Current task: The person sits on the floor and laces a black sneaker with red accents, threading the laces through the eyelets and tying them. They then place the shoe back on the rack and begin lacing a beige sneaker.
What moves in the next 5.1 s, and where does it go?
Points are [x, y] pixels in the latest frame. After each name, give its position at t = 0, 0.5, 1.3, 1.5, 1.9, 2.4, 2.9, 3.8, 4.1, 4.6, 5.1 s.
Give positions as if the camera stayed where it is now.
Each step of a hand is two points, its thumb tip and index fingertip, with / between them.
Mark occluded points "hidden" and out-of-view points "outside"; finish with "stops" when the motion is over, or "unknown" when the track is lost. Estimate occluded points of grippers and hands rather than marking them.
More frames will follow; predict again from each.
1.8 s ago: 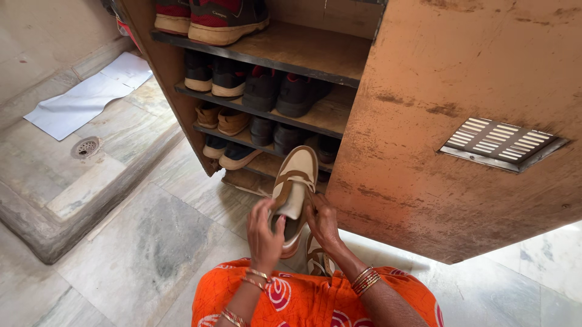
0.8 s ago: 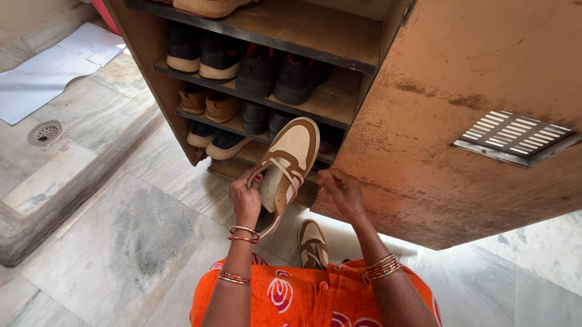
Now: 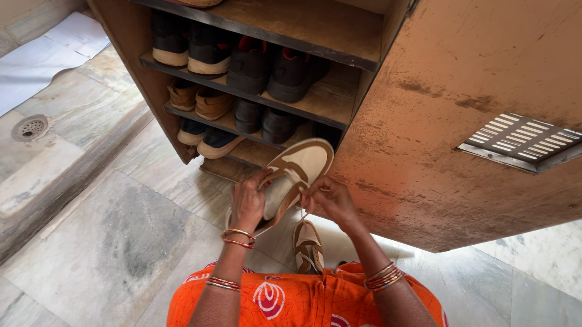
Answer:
beige and brown sneaker: [287, 183] [268, 224] [251, 196] [250, 192] [254, 189] [261, 181] [242, 174] [262, 193] [257, 191] [244, 193] [285, 204]
beige shoelace: [302, 195] [282, 220] [269, 200] [268, 201] [274, 201] [281, 194] [280, 192] [310, 207] [343, 195] [350, 184] [339, 213]
left hand: [258, 184]/[271, 168] [261, 203]/[266, 198] [234, 182]/[238, 178] [233, 179]/[234, 174] [234, 177]/[236, 170] [238, 173]/[240, 167] [217, 167]/[216, 159] [249, 178]/[250, 173] [240, 179]/[242, 171] [233, 179]/[233, 174] [268, 184]/[266, 179]
right hand: [310, 189]/[309, 191] [304, 189]/[300, 181] [286, 221]/[283, 212] [279, 221]/[276, 209] [275, 217]/[271, 209] [282, 204]/[279, 202] [305, 213]/[301, 214] [338, 191]/[333, 185] [397, 169]/[393, 164] [462, 160]/[457, 154] [370, 170]/[366, 165]

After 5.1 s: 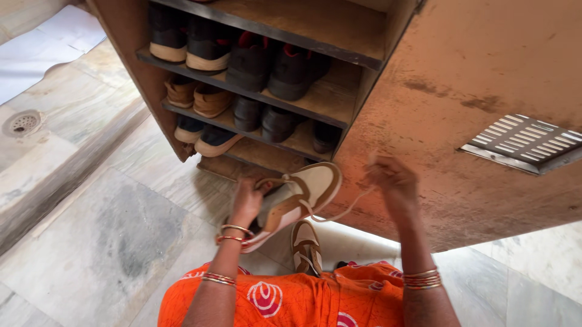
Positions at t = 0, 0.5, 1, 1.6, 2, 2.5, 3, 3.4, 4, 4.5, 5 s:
beige and brown sneaker: [286, 202] [282, 209] [278, 201] [278, 199] [280, 200] [281, 200] [279, 201] [274, 214] [275, 229] stops
beige shoelace: [341, 213] [297, 187] [281, 178] [283, 180] [285, 181] [285, 181] [286, 185] [292, 205] [292, 233] [292, 224] [292, 226]
left hand: [269, 181]/[267, 177] [272, 186]/[272, 185] [267, 183]/[265, 183] [267, 188]/[269, 184] [270, 187]/[273, 184] [269, 192]/[275, 184] [270, 189]/[273, 185] [268, 192]/[273, 188] [276, 207]/[282, 202] stops
right hand: [373, 169]/[369, 164] [304, 177]/[301, 176] [289, 182]/[289, 179] [285, 191]/[288, 190] [288, 190]/[290, 189] [288, 189]/[290, 186] [286, 191]/[290, 187] [293, 195]/[293, 192] [290, 209]/[288, 207] [299, 183]/[299, 185] [296, 182]/[291, 185]

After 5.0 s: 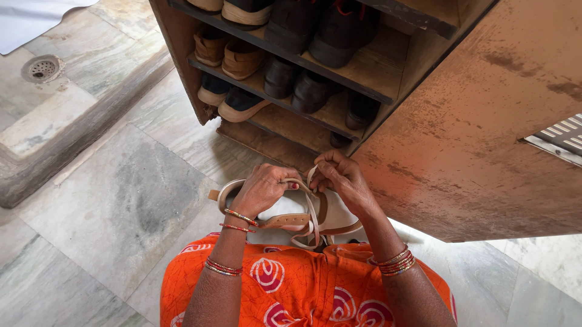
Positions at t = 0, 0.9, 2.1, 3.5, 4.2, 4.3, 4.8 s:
beige shoelace: [312, 209] [312, 206] [309, 196] [309, 200] [309, 207] stops
right hand: [321, 163]/[314, 165] [312, 177]/[309, 175] [334, 176]/[331, 175] [319, 189]/[314, 183] [317, 198]/[311, 192] [316, 201]/[310, 194] [312, 200]/[310, 193]

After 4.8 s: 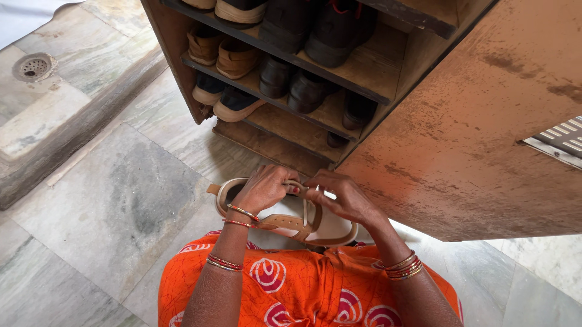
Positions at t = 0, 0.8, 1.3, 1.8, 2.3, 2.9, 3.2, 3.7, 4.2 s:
beige and brown sneaker: [289, 213] [301, 182] [291, 185] [290, 190] [281, 189] [233, 175] [239, 177] [262, 189] [291, 200]
beige shoelace: [306, 207] [314, 184] [305, 188] [305, 193] [310, 193] [353, 167] [387, 164] [354, 184] [311, 202]
left hand: [296, 187]/[299, 182] [288, 180]/[284, 173] [281, 174]/[281, 174] [282, 177]/[281, 174] [277, 177]/[277, 177] [235, 164]/[233, 161] [239, 164]/[237, 162] [262, 175]/[261, 175] [290, 187]/[289, 184]
right hand: [310, 198]/[308, 191] [319, 167]/[320, 169] [318, 176]/[313, 170] [315, 190]/[311, 186] [329, 196]/[327, 194] [477, 174]/[472, 173] [537, 176]/[539, 174] [430, 156]/[420, 167] [322, 197]/[317, 193]

